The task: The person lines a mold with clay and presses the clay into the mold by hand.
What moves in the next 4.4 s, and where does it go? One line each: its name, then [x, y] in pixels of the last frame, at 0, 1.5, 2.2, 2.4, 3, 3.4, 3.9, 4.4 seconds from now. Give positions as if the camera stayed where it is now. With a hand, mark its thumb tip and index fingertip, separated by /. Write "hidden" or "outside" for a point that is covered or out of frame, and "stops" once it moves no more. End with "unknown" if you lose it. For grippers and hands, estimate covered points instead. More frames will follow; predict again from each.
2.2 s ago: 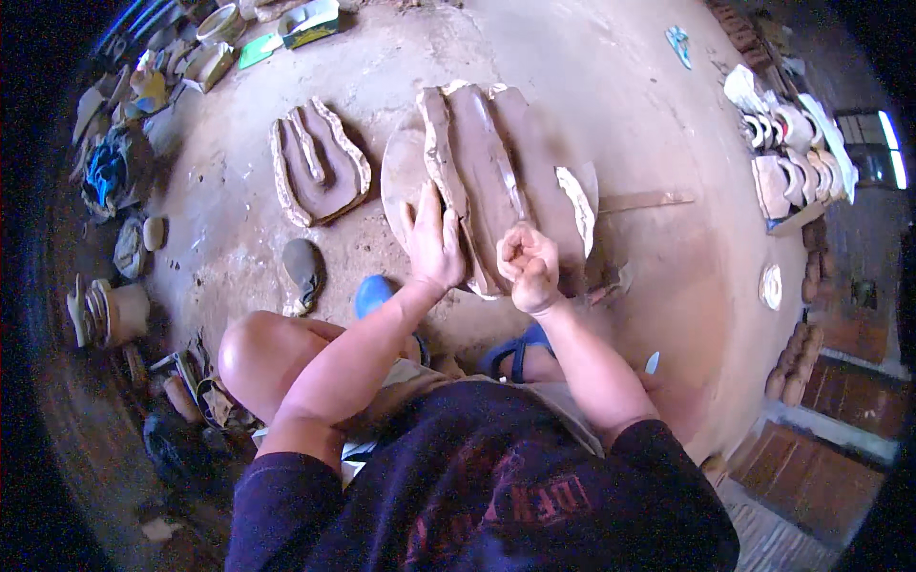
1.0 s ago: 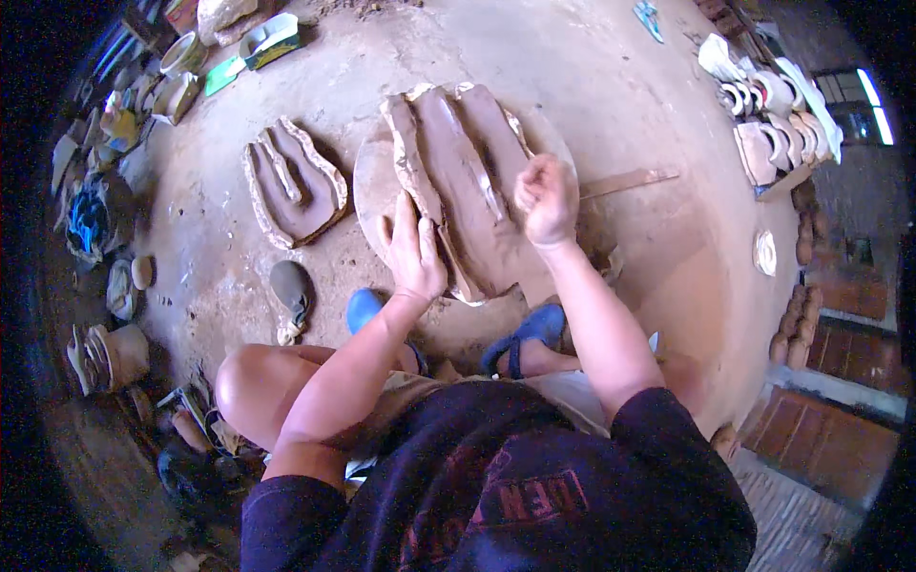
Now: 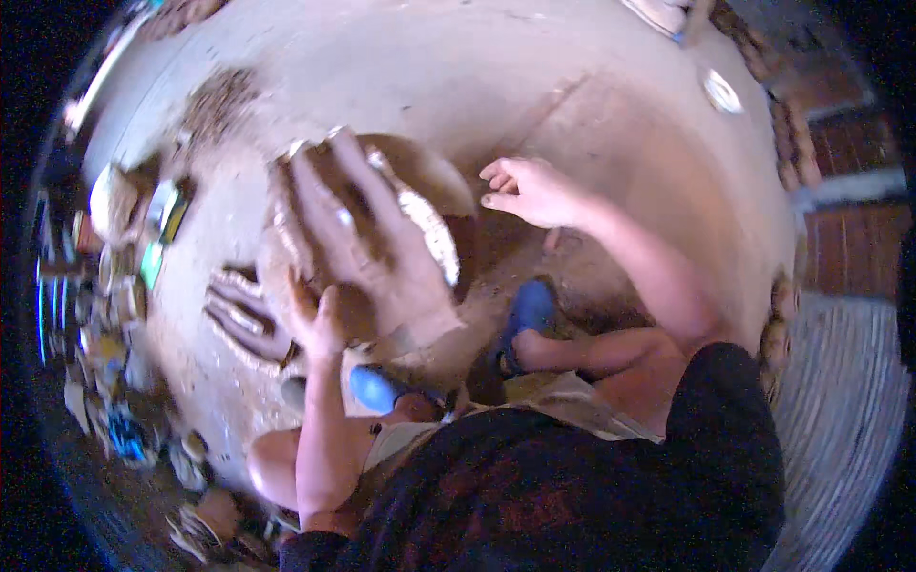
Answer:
large clay-lined plaster mold: [365, 240] [318, 222] [341, 222] [365, 219] [359, 250] [356, 249] [351, 238] [330, 287]
round turntable: [394, 222] [394, 222] [394, 222] [394, 222] [395, 239] [394, 253] [387, 253] [357, 277]
light blue plastic scraper: hidden hidden hidden hidden [658, 190] [296, 295] [352, 295] [442, 329]
left hand: [330, 292]/[293, 267] [298, 273]/[279, 261] [309, 288]/[301, 292] [317, 280]/[313, 287] [304, 294]/[310, 289] [354, 320]/[356, 324] [345, 307]/[330, 314] [394, 347]/[374, 324]
right hand: [490, 200]/[490, 179] [651, 457]/[653, 459] [621, 448]/[620, 449] [639, 434]/[638, 435] [678, 206]/[674, 202] [301, 294]/[315, 277] [335, 298]/[340, 282] [439, 323]/[427, 321]

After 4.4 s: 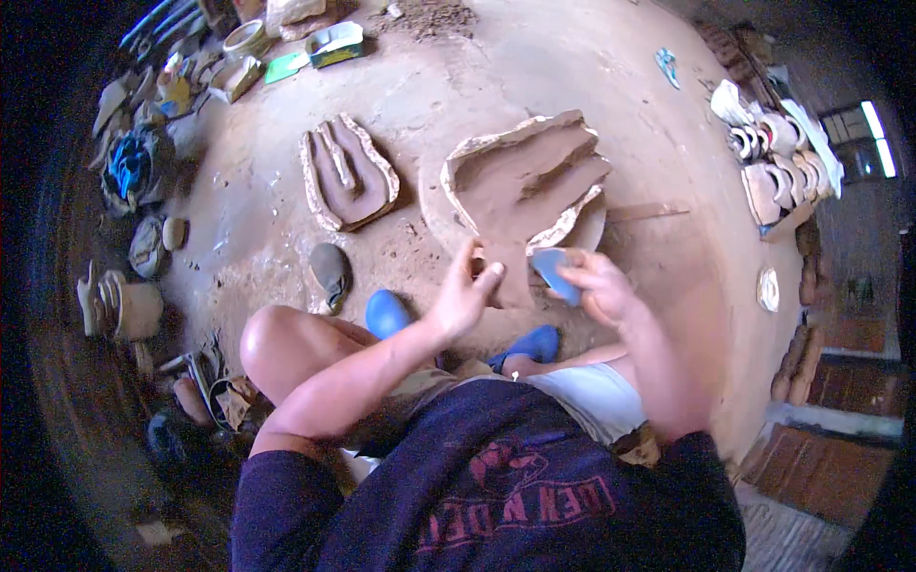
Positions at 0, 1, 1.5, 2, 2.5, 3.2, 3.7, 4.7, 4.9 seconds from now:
round turntable: [515, 203] [516, 221] [529, 217] [510, 204] [507, 198] stops
light blue plastic scraper: [555, 275] [692, 371] [642, 235] [482, 145] [478, 124] [504, 169] [516, 204] [526, 258] [537, 273]
left hand: [499, 267]/[490, 244] [446, 195]/[429, 169] [471, 217]/[443, 170] [478, 214]/[435, 188] [509, 242]/[472, 202] [526, 287]/[482, 210] [521, 273]/[480, 207] [518, 270]/[482, 204] [513, 258]/[477, 203]
right hand: [560, 268]/[545, 264] [691, 371]/[697, 372] [659, 234]/[654, 227] [487, 143]/[489, 139] [480, 123]/[481, 121] [507, 169]/[516, 156] [514, 203]/[517, 206] [535, 262]/[545, 264] [548, 275]/[556, 272]

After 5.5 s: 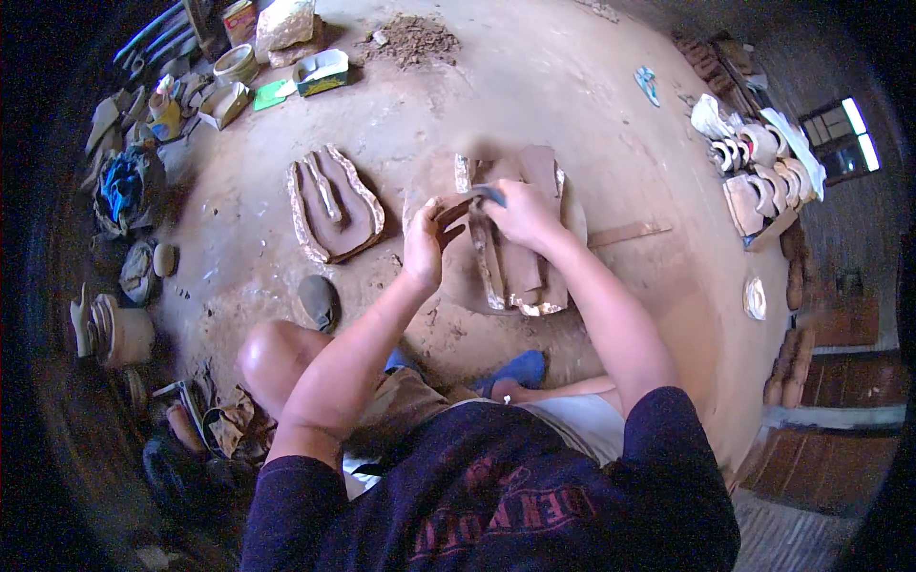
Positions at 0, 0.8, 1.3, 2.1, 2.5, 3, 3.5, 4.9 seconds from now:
large clay-lined plaster mold: [515, 240] [515, 240] [515, 240] [507, 219] [510, 226] [513, 223] stops
light blue plastic scraper: [490, 194] [496, 139] [513, 153] [487, 152] [494, 188] [494, 220] [499, 239] [503, 289]
lump of clay trimmings: [454, 214] [412, 222] [445, 211] hidden hidden hidden hidden hidden
left hand: [433, 201]/[456, 195] [418, 190]/[418, 184] [455, 207]/[453, 198] [467, 231]/[455, 206] [467, 227]/[457, 205] [466, 221]/[459, 199] [480, 231]/[459, 201] [494, 286]/[462, 207]
right hand: [487, 208]/[491, 193] [492, 151]/[500, 153] [516, 149]/[517, 127] [485, 157]/[480, 150] [492, 190]/[485, 183] [494, 224]/[486, 218] [508, 242]/[495, 234] [514, 280]/[502, 275]

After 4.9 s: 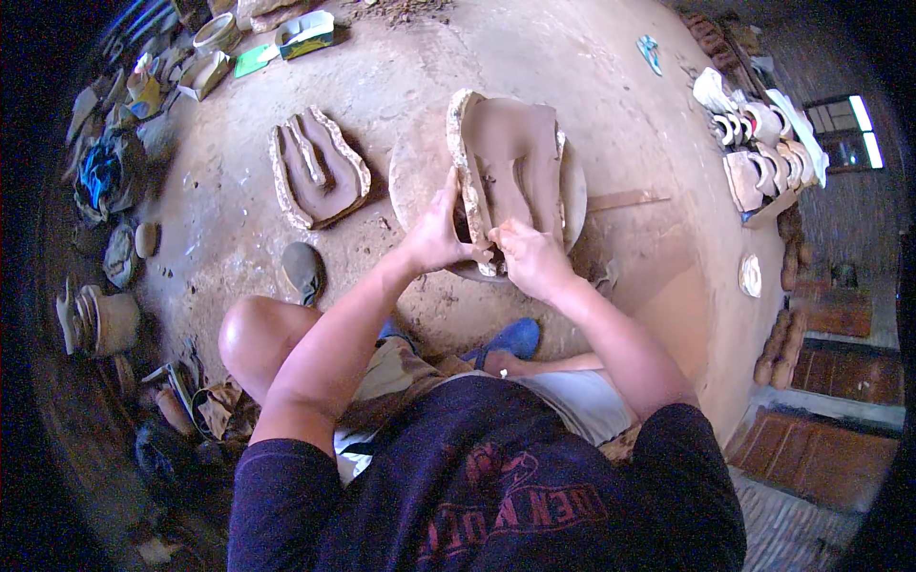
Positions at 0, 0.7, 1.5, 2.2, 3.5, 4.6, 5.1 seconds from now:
light blue plastic scraper: [498, 255] [554, 251] [532, 148] [521, 184] [492, 296] [529, 157] [539, 159]
lump of clay trimmings: hidden [450, 220] [434, 202] [433, 186] [460, 235] [447, 210] [416, 199]
left hand: [488, 251]/[455, 166] [457, 231]/[461, 221] [453, 203]/[442, 197] [449, 191]/[435, 184] [485, 263]/[457, 217] [397, 152]/[441, 143] [434, 207]/[416, 197]
right hand: [510, 246]/[497, 240] [547, 246]/[544, 226] [535, 149]/[529, 153] [513, 182]/[514, 187] [497, 299]/[497, 297] [535, 188]/[521, 166] [545, 153]/[548, 142]

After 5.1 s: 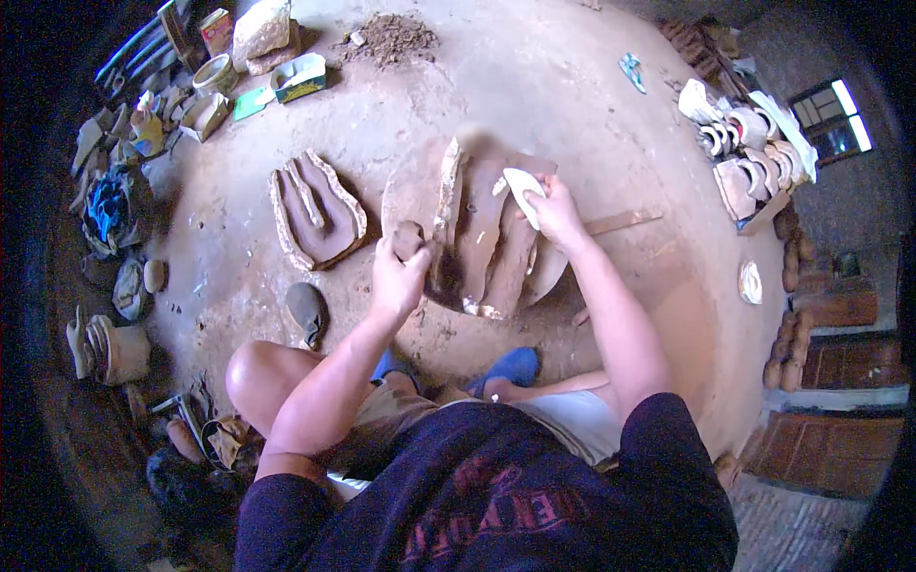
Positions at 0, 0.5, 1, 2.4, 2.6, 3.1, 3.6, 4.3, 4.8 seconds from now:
large clay-lined plaster mold: [490, 229] [493, 224] [491, 224] [491, 222] [491, 222] [490, 219] [495, 211] [479, 228] [506, 225]
light blue plastic scraper: [522, 194] [508, 198] [512, 227] [505, 266] [505, 268] [501, 277] [494, 297] [557, 207] [546, 294]
lump of clay trimmings: [408, 240] [419, 239] [420, 232] [423, 234] [423, 235] [426, 240] [428, 239] [388, 211] [529, 306]
left hand: [424, 248]/[407, 239] [437, 252]/[423, 229] [438, 246]/[427, 225] [444, 249]/[433, 234] [440, 249]/[432, 236] [443, 257]/[432, 242] [447, 260]/[427, 233] [417, 215]/[400, 205] [525, 336]/[526, 263]
right hand: [527, 188]/[530, 177] [514, 199]/[517, 194] [503, 224]/[505, 222] [497, 266]/[496, 258] [495, 270]/[495, 263] [494, 278]/[495, 274] [491, 311]/[496, 293] [535, 212]/[533, 203] [514, 323]/[518, 289]

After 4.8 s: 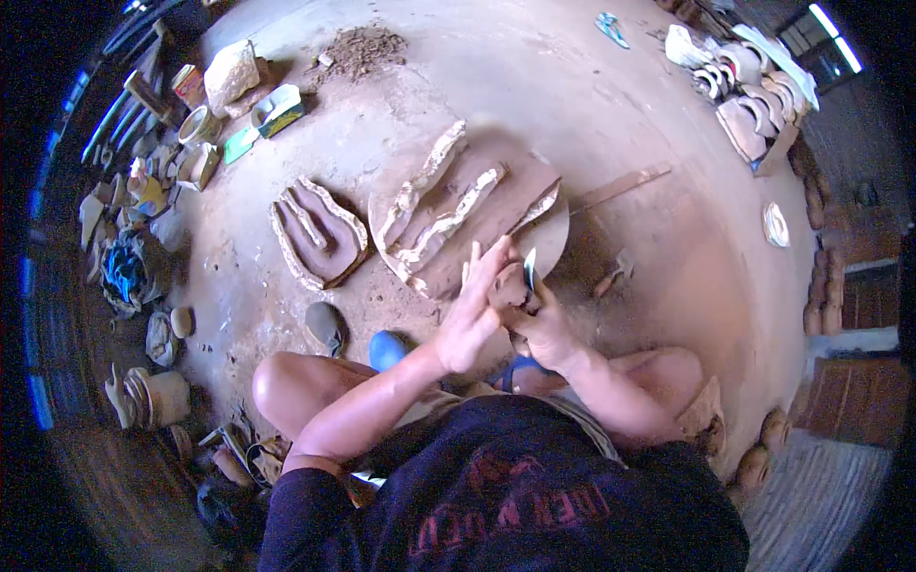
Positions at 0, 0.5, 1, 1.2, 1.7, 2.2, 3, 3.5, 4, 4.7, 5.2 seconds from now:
large clay-lined plaster mold: [465, 212] [463, 208] [475, 204] [454, 200] [451, 213] [437, 207] stops
round turntable: [469, 217] [484, 220] [483, 234] [470, 231] [468, 236] [446, 235] stops
light blue plastic scraper: [530, 272] [718, 279] [673, 284] [637, 236] [481, 185] [474, 178] [418, 169] [389, 129] [399, 147] [429, 188] [459, 234]
lump of clay trimmings: [511, 287] [706, 282] hidden hidden hidden hidden hidden hidden hidden hidden hidden
left hand: [502, 320]/[499, 244] [399, 246]/[368, 232] [390, 226]/[375, 218] [377, 214]/[363, 206] [398, 220]/[358, 215] unknown
right hand: [500, 307]/[501, 272] [692, 282]/[710, 278] [671, 282]/[676, 282] [640, 236]/[643, 233] [480, 168]/[482, 189] [481, 159]/[463, 191] [426, 148]/[416, 180] [390, 118]/[391, 135] [400, 145]/[403, 146] [423, 187]/[431, 185] [453, 235]/[463, 232]

